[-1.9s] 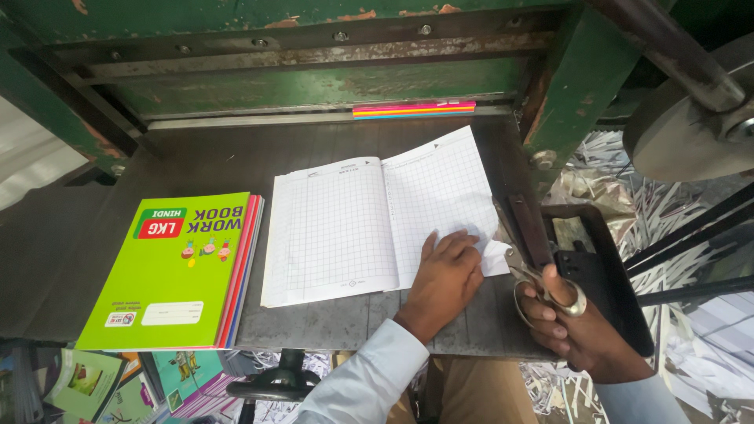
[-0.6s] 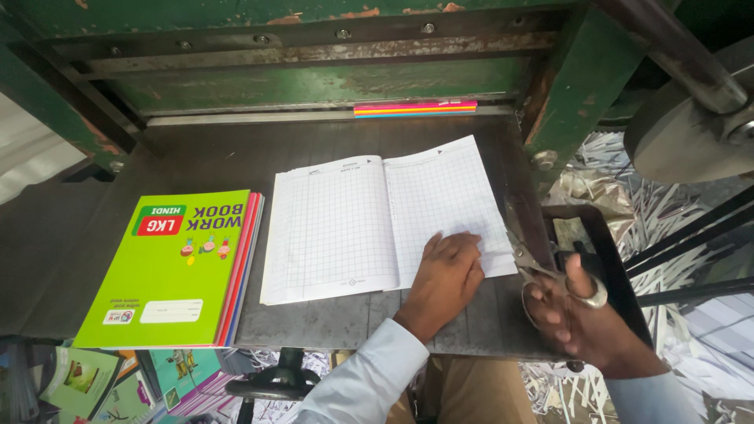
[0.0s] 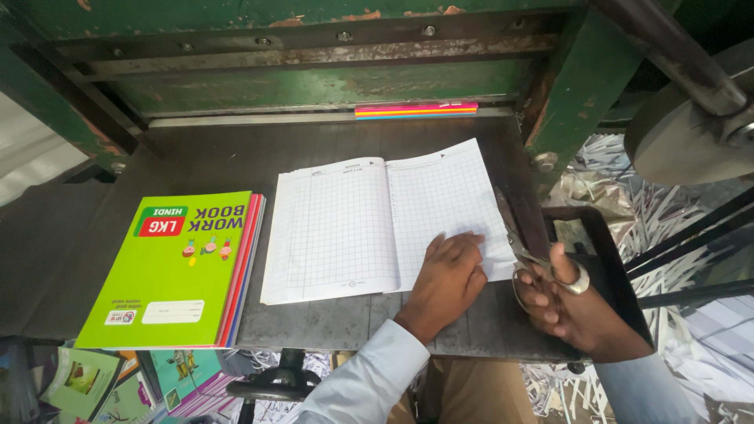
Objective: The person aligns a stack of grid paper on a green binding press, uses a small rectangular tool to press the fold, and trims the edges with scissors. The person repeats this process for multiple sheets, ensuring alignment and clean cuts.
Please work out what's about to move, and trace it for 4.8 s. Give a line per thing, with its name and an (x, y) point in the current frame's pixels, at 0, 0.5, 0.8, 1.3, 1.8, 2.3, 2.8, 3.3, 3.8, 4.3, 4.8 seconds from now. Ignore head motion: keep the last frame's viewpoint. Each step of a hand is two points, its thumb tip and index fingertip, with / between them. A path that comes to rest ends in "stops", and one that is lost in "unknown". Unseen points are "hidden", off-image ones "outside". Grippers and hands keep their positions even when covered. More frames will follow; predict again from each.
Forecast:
large metal scissors: (533, 261) (528, 259) (526, 262) (524, 259) (518, 245) (516, 245) (512, 235) (511, 231) (509, 233) (506, 222) (506, 223)
right hand: (564, 244)/(531, 286) (558, 245)/(524, 286) (549, 250)/(523, 285) (543, 249)/(518, 284) (540, 233)/(517, 266) (531, 237)/(513, 270) (529, 224)/(510, 257) (528, 218)/(510, 253) (521, 223)/(513, 254) (523, 211)/(510, 242) (518, 215)/(512, 244)

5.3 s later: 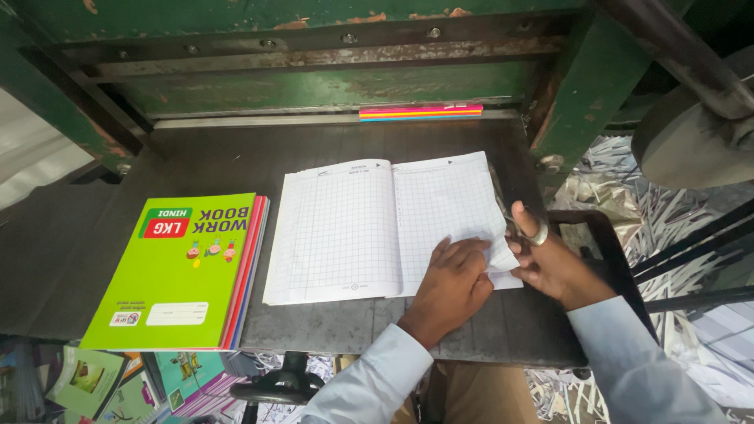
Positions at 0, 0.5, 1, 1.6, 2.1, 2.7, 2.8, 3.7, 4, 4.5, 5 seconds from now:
large metal scissors: (509, 216) (508, 215) (507, 210) (505, 203) (504, 202) (503, 199) (504, 197) (563, 224) (586, 241) (594, 265) (594, 268)
left hand: (485, 276)/(480, 268) (484, 276)/(480, 268) (484, 277)/(480, 269) (485, 278)/(480, 268) (484, 278)/(479, 271) (485, 278)/(480, 269) (486, 279)/(481, 270) (491, 286)/(492, 279) (489, 286)/(490, 280) (491, 283)/(491, 277) (491, 278)/(493, 269)
right hand: (520, 205)/(512, 235) (517, 204)/(512, 232) (519, 197)/(511, 228) (518, 185)/(510, 219) (514, 188)/(511, 218) (510, 185)/(508, 212) (512, 184)/(510, 209) (557, 234)/(569, 260) (574, 264)/(589, 295) (581, 294)/(607, 320) (579, 300)/(598, 316)

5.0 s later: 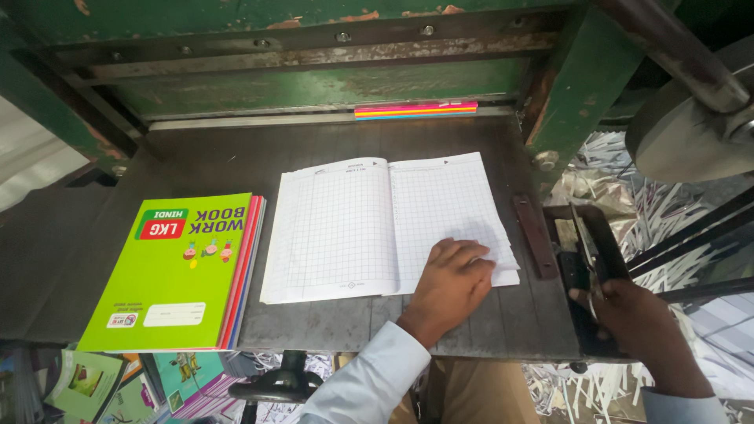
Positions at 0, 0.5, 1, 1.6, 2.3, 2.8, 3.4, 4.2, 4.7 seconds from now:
large metal scissors: (590, 264) (593, 267) (602, 271) (604, 270) (603, 278) stops
left hand: (488, 275)/(489, 266) (475, 264)/(474, 257) (424, 259)/(426, 227) (371, 270)/(365, 254) (338, 278)/(331, 263) (330, 277)/(322, 264) (321, 285)/(318, 275) (400, 251)/(395, 221) (400, 263)/(379, 229)
right hand: (576, 295)/(595, 311) (580, 298)/(604, 318) (598, 298)/(611, 318) (594, 311)/(609, 318) (501, 257)/(508, 244) (421, 243)/(420, 237) (405, 255)/(405, 236) (408, 262)/(407, 236) (416, 253)/(403, 234)

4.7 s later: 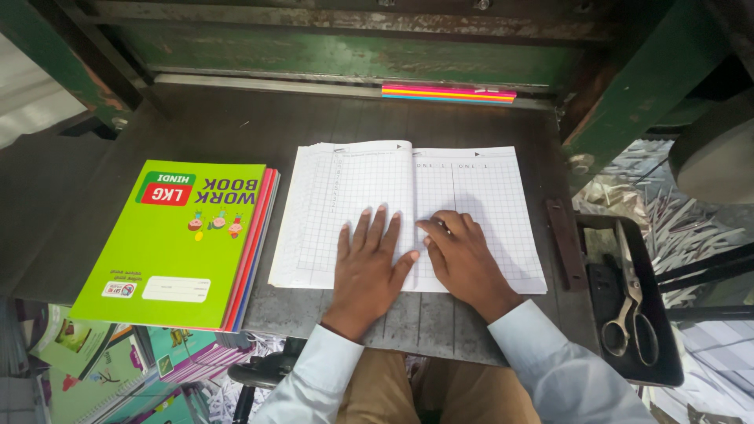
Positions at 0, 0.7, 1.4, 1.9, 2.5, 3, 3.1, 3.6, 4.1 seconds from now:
flat brown rectangular tool: (567, 244) (567, 244) (563, 234) (561, 230) (476, 215) (418, 231) (418, 230) (417, 215) (417, 197)
left hand: (414, 254)/(394, 216) (408, 257)/(375, 218) (420, 265)/(374, 216) (420, 264)/(375, 217) (422, 264)/(376, 217) (423, 264)/(376, 216) (424, 265)/(377, 216) (413, 294)/(367, 226) (340, 265)/(367, 239)
right hand: (431, 245)/(420, 224) (431, 244)/(425, 226) (524, 218)/(533, 197) (560, 247)/(567, 226) (488, 241)/(478, 205) (444, 248)/(420, 228) (443, 244)/(418, 228) (441, 226)/(417, 215) (439, 203)/(420, 198)

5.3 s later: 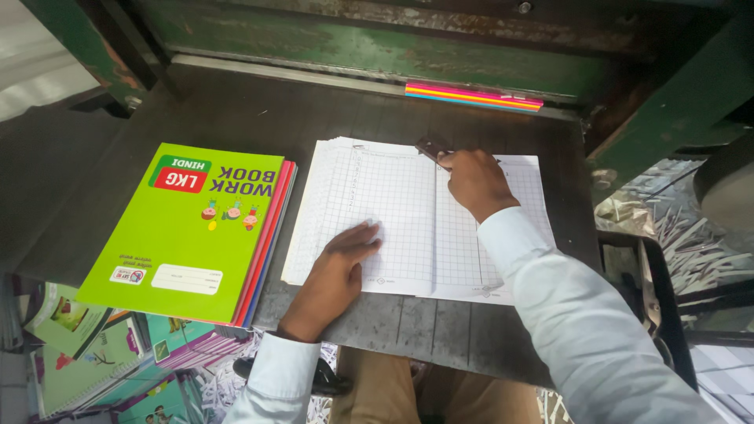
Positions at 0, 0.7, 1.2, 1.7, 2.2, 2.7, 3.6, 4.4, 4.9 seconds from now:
flat brown rectangular tool: (439, 157) (437, 160) (433, 180) (430, 212) (426, 247) (424, 279) (509, 219) (582, 227) (579, 222)
left hand: (352, 266)/(379, 244) (351, 266)/(378, 245) (353, 264)/(377, 242) (352, 264)/(377, 243) (353, 263)/(376, 241) (357, 261)/(376, 241) (393, 277)/(409, 253) (445, 306)/(437, 280) (442, 300)/(437, 280)
right hand: (456, 172)/(443, 160) (455, 171)/(435, 158) (459, 197)/(434, 175) (460, 227)/(429, 208) (461, 263)/(427, 238) (462, 294)/(426, 272) (524, 238)/(514, 207) (576, 230)/(588, 206) (572, 231)/(582, 220)

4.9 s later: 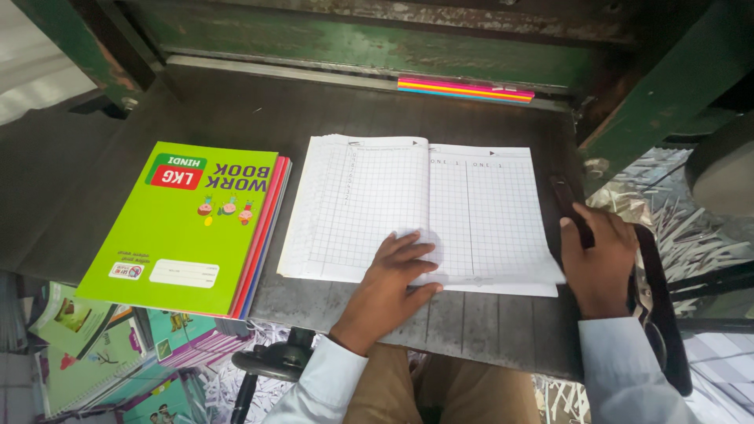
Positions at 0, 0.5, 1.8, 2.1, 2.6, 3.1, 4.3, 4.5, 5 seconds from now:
left hand: (438, 291)/(433, 271) (436, 289)/(433, 274) (451, 268)/(441, 261) (486, 228)/(471, 231) (450, 210)/(447, 223) (395, 211)/(384, 229) (327, 230)/(315, 208) (325, 232)/(332, 222) (327, 242)/(335, 229)
right hand: (566, 221)/(576, 209) (558, 226)/(561, 240) (517, 259)/(518, 265) (491, 254)/(494, 260) (476, 248)/(475, 243) (470, 246)/(471, 227) (451, 246)/(470, 237) (442, 238)/(471, 234) (438, 241)/(472, 236)

